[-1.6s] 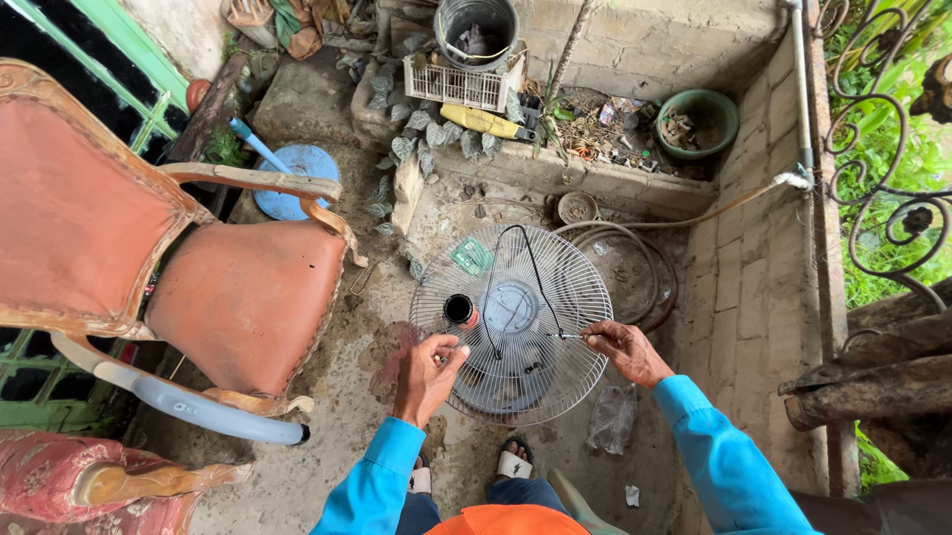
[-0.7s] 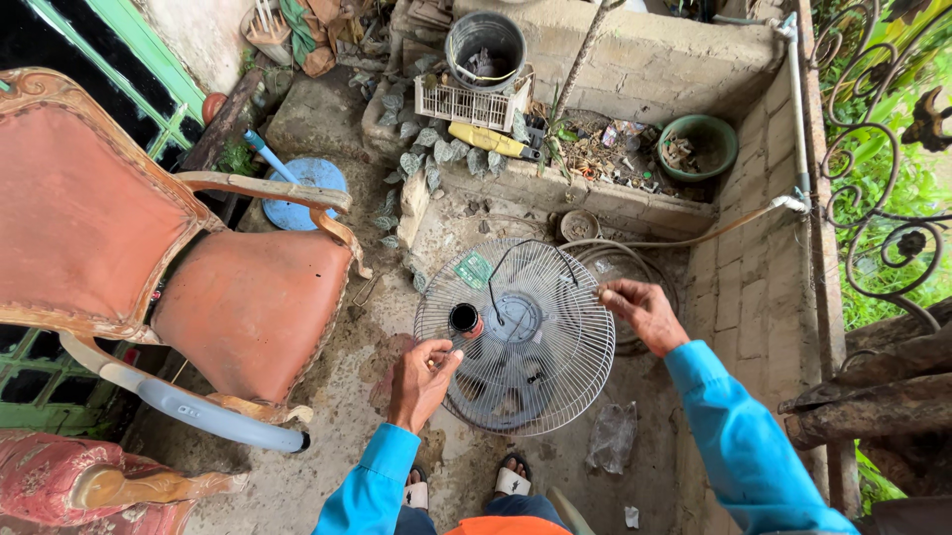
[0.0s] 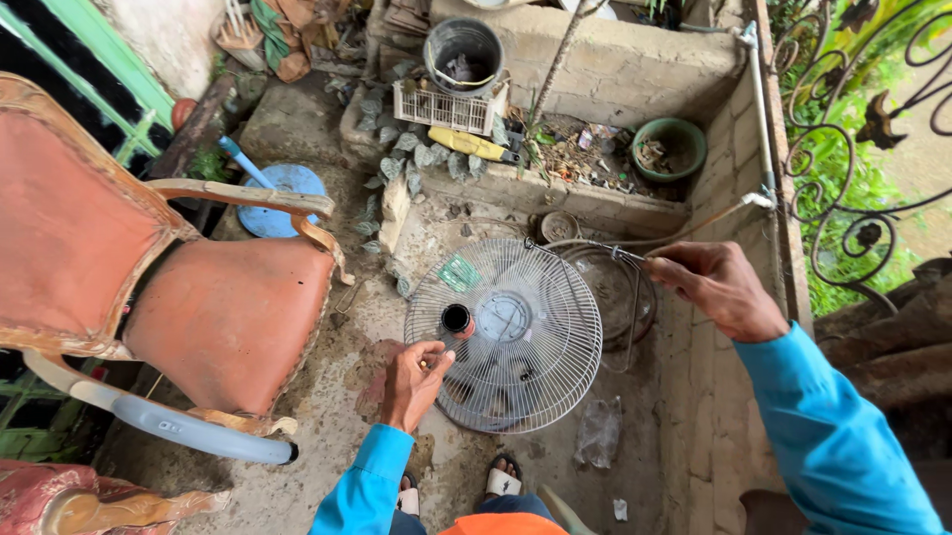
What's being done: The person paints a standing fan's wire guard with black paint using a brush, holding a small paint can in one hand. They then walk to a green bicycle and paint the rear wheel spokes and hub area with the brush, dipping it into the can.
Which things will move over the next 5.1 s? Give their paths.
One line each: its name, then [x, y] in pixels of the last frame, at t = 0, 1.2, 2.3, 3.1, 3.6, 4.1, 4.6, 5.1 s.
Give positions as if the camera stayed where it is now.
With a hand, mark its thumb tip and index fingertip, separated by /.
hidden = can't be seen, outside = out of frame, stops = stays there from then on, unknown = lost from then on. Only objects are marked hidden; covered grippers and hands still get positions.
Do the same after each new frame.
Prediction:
wooden-handled paintbrush: [425, 363] [427, 354] [432, 352] [434, 366] [431, 367] [434, 370] [442, 365] [457, 359]
U-shaped bent metal wire: [625, 305] [482, 339] [491, 332] [544, 322] [529, 319] stops
thin metal rod: [625, 256] [530, 312] [533, 293] [583, 266] [579, 257] [578, 259] [585, 263] [595, 324]
left hand: [453, 352]/[441, 343] [437, 360]/[429, 352] [441, 356]/[433, 348] [460, 356]/[448, 350] [459, 359]/[447, 353] [459, 361]/[446, 356] [468, 356]/[455, 350] [484, 350]/[472, 343]
right hand: [654, 264]/[647, 263] [555, 330]/[553, 321] [554, 309]/[550, 306] [590, 263]/[583, 264] [579, 250]/[574, 251] [575, 251]/[570, 252] [584, 258]/[579, 261] [602, 313]/[601, 309]

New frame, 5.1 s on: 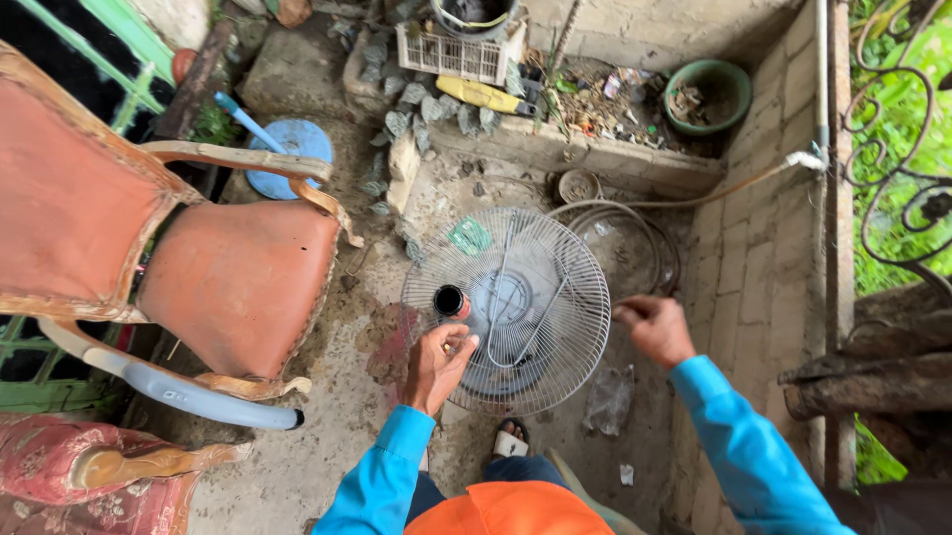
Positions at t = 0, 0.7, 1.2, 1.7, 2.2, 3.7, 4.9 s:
thin metal rod: [598, 312] [556, 383] [544, 381] [540, 381] [539, 382] [530, 311] [654, 450]
left hand: [476, 337]/[465, 327] [486, 343]/[478, 332] [489, 348]/[480, 336] [489, 350]/[480, 339] [490, 350]/[482, 339] [467, 345]/[460, 335] [493, 366]/[510, 364]
right hand: [606, 301]/[606, 295] [569, 388]/[572, 385] [556, 387]/[557, 386] [551, 383]/[544, 386] [547, 384]/[536, 387] [533, 305]/[531, 309] [644, 491]/[637, 472]

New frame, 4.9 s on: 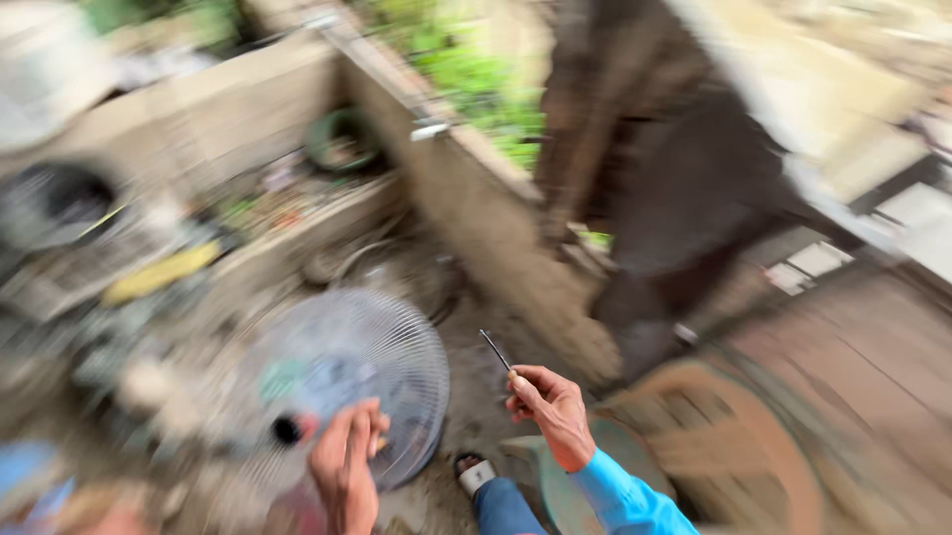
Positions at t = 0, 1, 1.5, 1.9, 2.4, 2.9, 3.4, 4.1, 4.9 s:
small can of black paint: [293, 428] [293, 428] [293, 428] [293, 428] [293, 428] [293, 428] [293, 428] [298, 424] [312, 420]
wooden-handled paintbrush: hidden hidden [591, 457] [568, 456] [550, 469] [457, 432] [435, 394] [388, 397] [328, 397]
left hand: [358, 422]/[371, 410] [639, 485]/[627, 463] [675, 481]/[651, 461] [679, 496]/[645, 481] outside outside/[330, 514] [307, 435]/[254, 417] [315, 424]/[278, 396] [319, 431]/[286, 392]
right hand: [514, 378]/[504, 374] outside unknown

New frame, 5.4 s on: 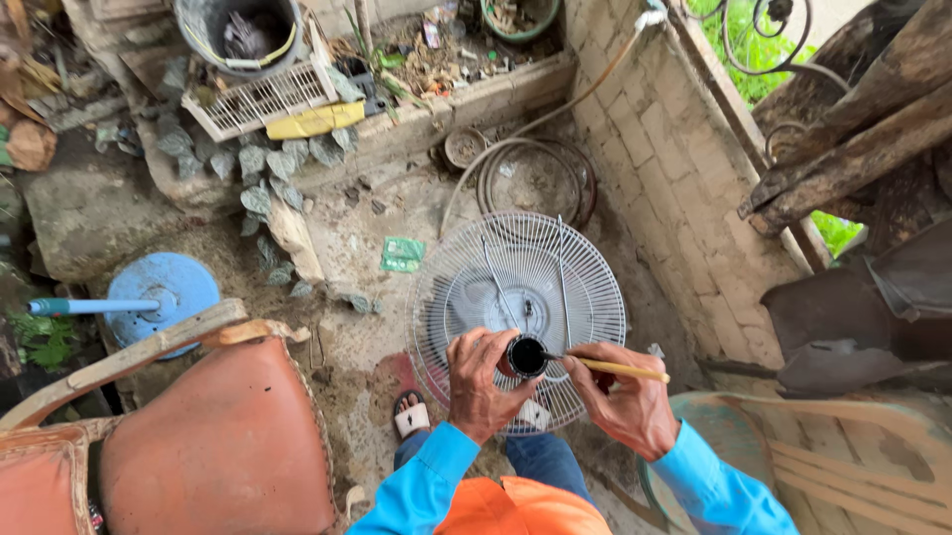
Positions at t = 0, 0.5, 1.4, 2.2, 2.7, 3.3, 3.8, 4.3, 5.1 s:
small can of black paint: [524, 357] [472, 323] [458, 315] [456, 322] [460, 325] [460, 327] [463, 325] [461, 325] [496, 326]
wooden-handled paintbrush: [604, 366] [580, 313] [527, 267] [528, 289] [527, 275] [527, 271] [536, 270] [533, 286] [551, 331]
left hand: [536, 375]/[515, 333] [492, 337]/[463, 298] [474, 326]/[446, 286] [477, 333]/[449, 293] [483, 337]/[453, 297] [486, 339]/[456, 299] [491, 337]/[459, 299] [486, 334]/[452, 299] [508, 339]/[483, 301]
right hand: [570, 363]/[571, 354] [554, 302]/[553, 288] [507, 264]/[506, 251] [509, 284]/[507, 268] [508, 272]/[505, 258] [513, 268]/[510, 254] [519, 266]/[517, 252] [515, 282]/[514, 268] [530, 335]/[522, 320]

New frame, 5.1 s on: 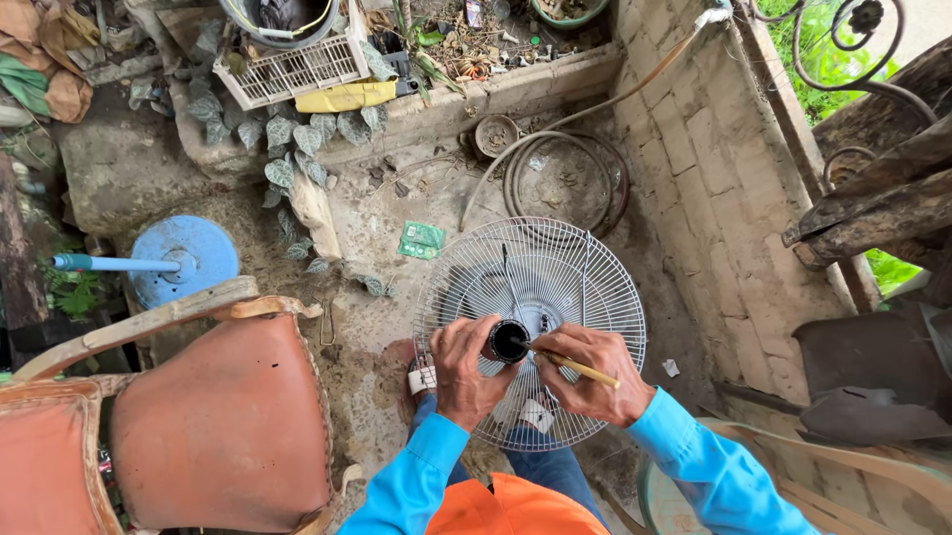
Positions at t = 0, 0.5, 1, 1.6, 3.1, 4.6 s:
small can of black paint: [507, 342] [518, 350] [505, 344] [475, 351] [494, 345] [481, 340]
wooden-handled paintbrush: [565, 363] [568, 369] [602, 358] [555, 306] [596, 350] [604, 349]
left hand: [519, 358]/[496, 317] [527, 368]/[508, 324] [520, 362]/[493, 322] [493, 367]/[464, 328] [510, 363]/[484, 321] [503, 357]/[472, 319]
right hand: [542, 364]/[536, 347] [546, 371]/[540, 354] [571, 353]/[567, 343] [539, 303]/[537, 285] [567, 343]/[561, 339] [577, 337]/[572, 323]

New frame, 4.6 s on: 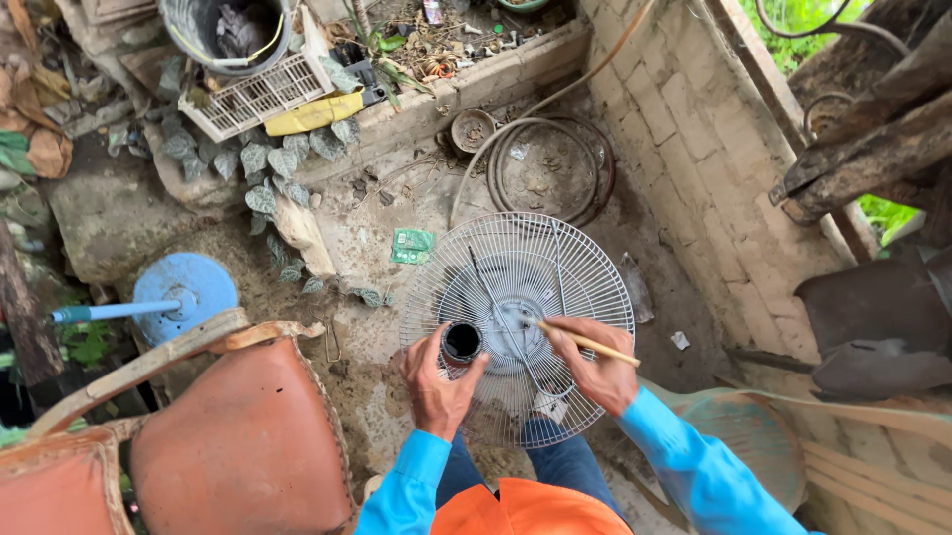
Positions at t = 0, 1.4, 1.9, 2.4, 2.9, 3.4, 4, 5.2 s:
small can of black paint: [461, 345] [461, 348] [462, 351] [464, 351] [465, 349] [465, 348] [466, 347] [517, 354]
wooden-handled paintbrush: [580, 340] [532, 317] [533, 317] [537, 314] [534, 310] [525, 286] [531, 314] [566, 355]
left hand: [486, 359]/[450, 325] [484, 363]/[448, 329] [485, 365]/[450, 331] [487, 365]/[452, 331] [489, 364]/[454, 329] [486, 363]/[451, 329] [490, 361]/[453, 328] [531, 371]/[502, 331]
right hand: [551, 332]/[545, 318] [520, 315]/[514, 301] [519, 316]/[513, 302] [523, 314]/[517, 300] [523, 312]/[516, 301] [514, 290]/[509, 279] [517, 314]/[512, 300] [541, 353]/[540, 347]

